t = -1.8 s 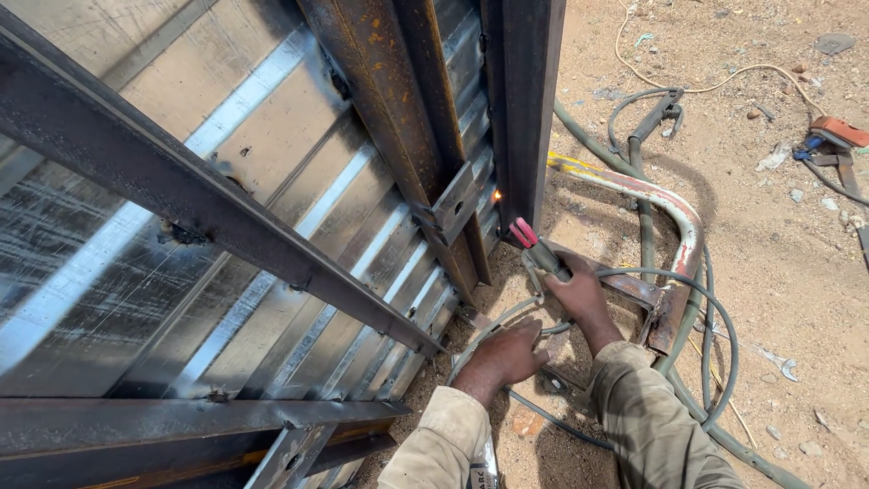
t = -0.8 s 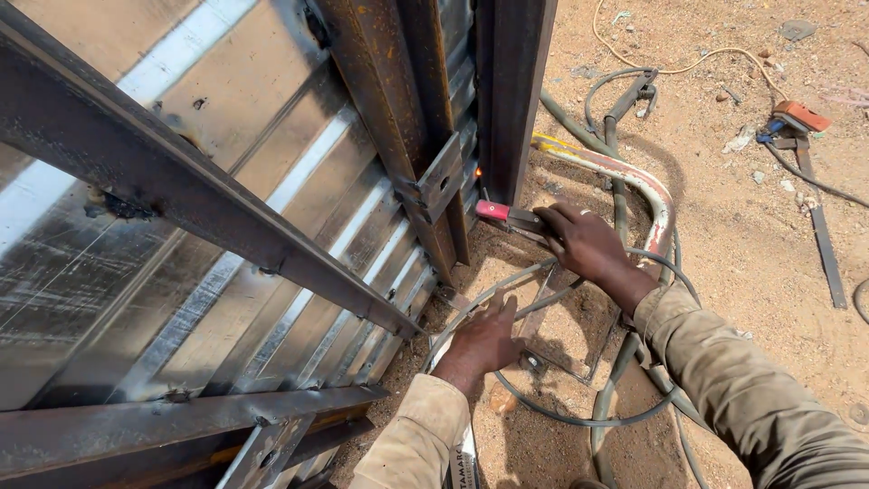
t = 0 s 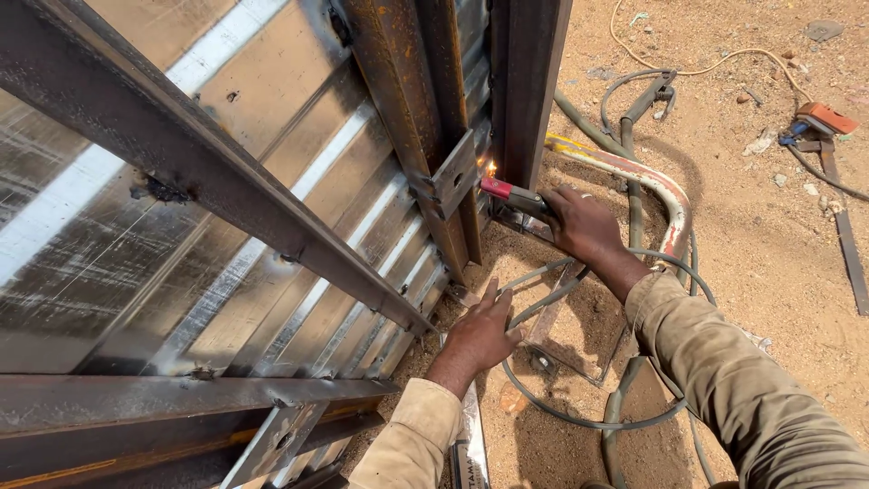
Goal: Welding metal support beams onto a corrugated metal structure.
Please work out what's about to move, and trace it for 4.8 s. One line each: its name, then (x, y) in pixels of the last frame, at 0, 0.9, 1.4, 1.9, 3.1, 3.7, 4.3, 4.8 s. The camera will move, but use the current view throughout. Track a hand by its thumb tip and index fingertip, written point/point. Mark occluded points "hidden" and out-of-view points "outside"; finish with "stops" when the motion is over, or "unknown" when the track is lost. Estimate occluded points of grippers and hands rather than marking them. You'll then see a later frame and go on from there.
red-tipped electrode holder with cable: (521, 200) (539, 229) (526, 218) (525, 213) (556, 226) (791, 312) (684, 314) (648, 307)
left hand: (522, 335)/(504, 288) (511, 331)/(495, 289) (477, 271)/(470, 253) (472, 269)/(459, 243) (478, 270)/(468, 242) (466, 463)/(458, 464) outside (436, 480)/(422, 472)
right hand: (543, 216)/(542, 191) (561, 247)/(558, 222) (543, 234)/(545, 215) (546, 226)/(540, 207) (573, 230)/(570, 229) (753, 321)/(751, 322) (677, 362)/(704, 334) (646, 352)/(664, 328)

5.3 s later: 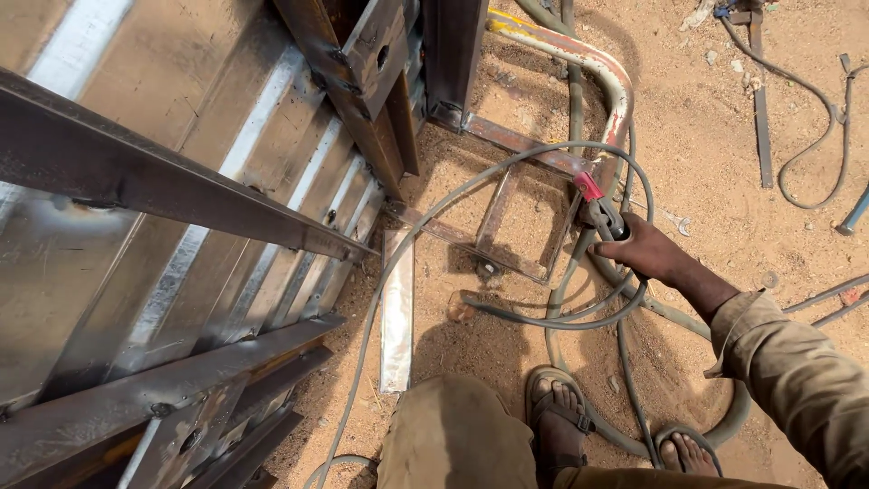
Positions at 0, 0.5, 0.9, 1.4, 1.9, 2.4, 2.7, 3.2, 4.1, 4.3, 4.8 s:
red-tipped electrode holder with cable: (600, 209) (573, 184) (560, 239) (580, 265) (623, 268) (658, 352) (549, 332) (525, 283) (528, 273) (529, 273) (522, 280)
welding electrode rod: hidden hidden (474, 291) (476, 283) (482, 275) (524, 247) (494, 219) (461, 188) (471, 183) (470, 182) (465, 191)
right hand: (599, 252)/(614, 229) (577, 232)/(592, 183) (586, 284)/(570, 228) (608, 289)/(585, 228) (653, 347)/(630, 257) (639, 410)/(634, 338) (573, 357)/(564, 316) (559, 306)/(542, 276) (564, 294)/(541, 264) (564, 297)/(544, 265) (560, 308)/(545, 274)

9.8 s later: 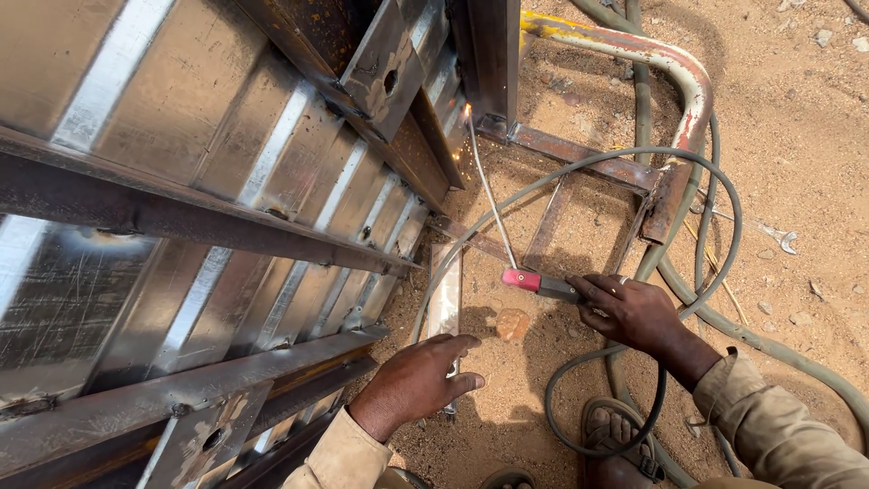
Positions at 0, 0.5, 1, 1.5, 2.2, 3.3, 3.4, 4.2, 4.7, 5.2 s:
right hand: (581, 312)/(570, 281) (581, 318)/(569, 283) (575, 313)/(566, 279) (576, 313)/(564, 277) (574, 309)/(564, 276) (571, 310)/(560, 271) stops

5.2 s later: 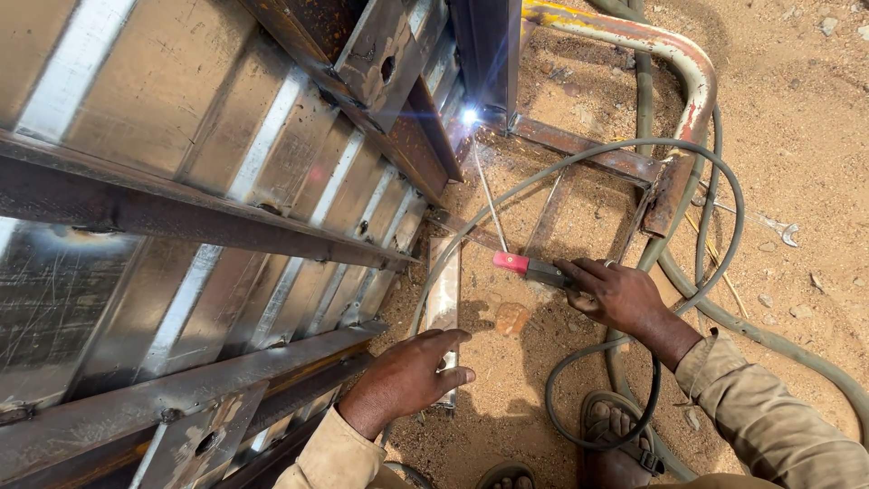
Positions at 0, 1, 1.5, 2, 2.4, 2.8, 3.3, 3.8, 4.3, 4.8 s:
red-tipped electrode holder with cable: (536, 270) (535, 270) (571, 250) (535, 263) (555, 252) (519, 276) (515, 269) stops
welding electrode rod: (486, 186) (485, 188) (501, 165) (480, 174) (503, 164) (475, 186) stops
right hand: (568, 304)/(556, 260) (567, 299)/(558, 260) (585, 282)/(583, 248) (569, 284)/(559, 245) (580, 294)/(579, 248) (550, 312)/(544, 276) (549, 307)/(539, 261) (548, 300)/(537, 259) stops

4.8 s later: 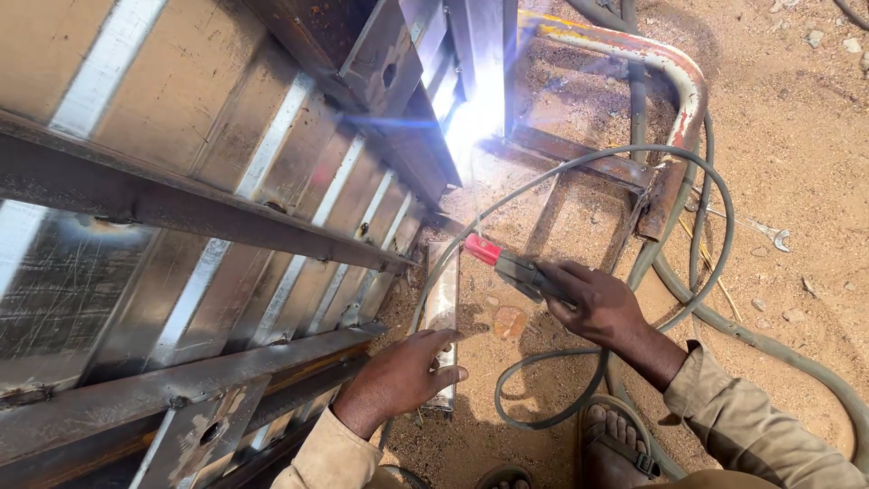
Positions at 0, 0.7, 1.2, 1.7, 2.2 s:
red-tipped electrode holder with cable: (513, 265) (510, 268) (510, 265) (510, 263) (557, 337)
welding electrode rod: (474, 186) (470, 182) (472, 182) (472, 180) (504, 236)
right hand: (548, 303)/(536, 260) (547, 308)/(538, 264) (547, 302)/(536, 259) (545, 300)/(536, 259) (589, 371)/(586, 333)

